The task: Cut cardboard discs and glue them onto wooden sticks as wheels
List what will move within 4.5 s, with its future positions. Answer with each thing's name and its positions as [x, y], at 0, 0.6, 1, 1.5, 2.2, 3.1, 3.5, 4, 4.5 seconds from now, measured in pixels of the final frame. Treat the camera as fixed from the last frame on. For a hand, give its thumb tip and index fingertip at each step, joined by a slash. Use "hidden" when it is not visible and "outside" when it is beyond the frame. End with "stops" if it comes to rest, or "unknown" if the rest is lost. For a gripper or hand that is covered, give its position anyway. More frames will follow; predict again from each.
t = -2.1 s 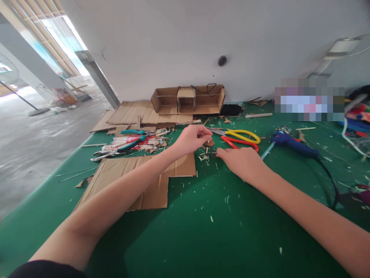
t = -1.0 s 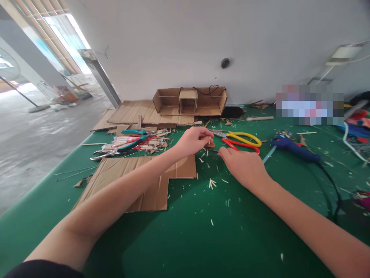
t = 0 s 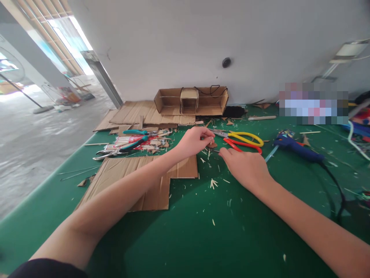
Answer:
right hand: [227, 154]/[227, 157] [223, 157]/[226, 160] [224, 156]/[226, 158] [234, 167]/[224, 163] [222, 151]/[230, 154] [222, 157]/[225, 160] [222, 155]/[229, 157] [221, 157]/[225, 159] [228, 157]/[235, 162]

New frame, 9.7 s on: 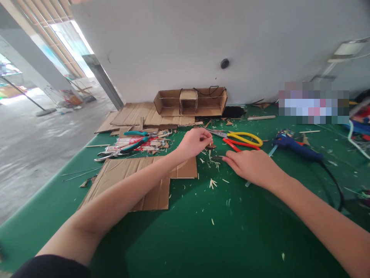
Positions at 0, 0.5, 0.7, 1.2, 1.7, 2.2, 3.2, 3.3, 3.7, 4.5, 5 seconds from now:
right hand: [225, 158]/[234, 162] [223, 157]/[232, 161] [222, 158]/[231, 161] [222, 156]/[230, 159] [221, 159]/[229, 163] [224, 152]/[232, 156] [221, 154]/[230, 158] [221, 157]/[230, 160] [223, 152]/[232, 155] [220, 155]/[229, 158] [220, 154]/[228, 157]

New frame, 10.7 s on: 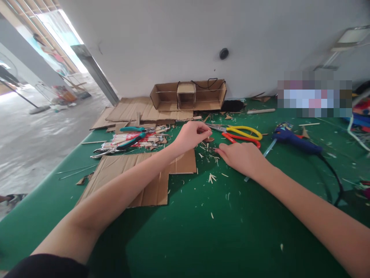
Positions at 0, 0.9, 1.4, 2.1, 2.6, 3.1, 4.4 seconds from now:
dark utility knife: [215, 148] [217, 148] [217, 150] [216, 144] [217, 145] [215, 149] [225, 146]
right hand: [218, 151]/[226, 153] [219, 150]/[228, 153] [219, 150]/[230, 154] [219, 146]/[227, 150] [219, 147]/[228, 150] [218, 151]/[227, 152] [222, 148]/[213, 140]

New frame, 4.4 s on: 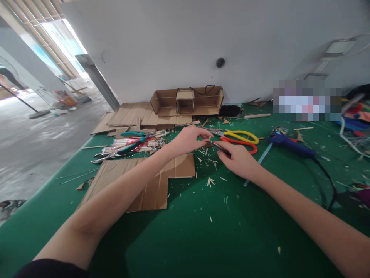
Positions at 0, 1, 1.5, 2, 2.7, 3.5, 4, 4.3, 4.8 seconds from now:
small cardboard wheel on a wooden stick: [209, 144] [205, 145] [205, 145] [214, 139] [217, 144] stops
dark utility knife: [223, 150] [219, 151] [219, 148] [232, 137] [230, 141] [229, 145] [234, 141] stops
left hand: [206, 140]/[214, 140] [205, 142]/[207, 145] [206, 139]/[209, 143] [211, 136]/[209, 135] [214, 146]/[214, 144] [214, 149]/[213, 148] [213, 145]/[213, 146] stops
right hand: [220, 152]/[211, 144] [219, 155]/[207, 144] [218, 153]/[210, 143] [222, 145]/[223, 143] [224, 146]/[222, 145] [223, 147]/[221, 149] [223, 146]/[223, 144] [222, 147]/[220, 144] [227, 142]/[224, 144]

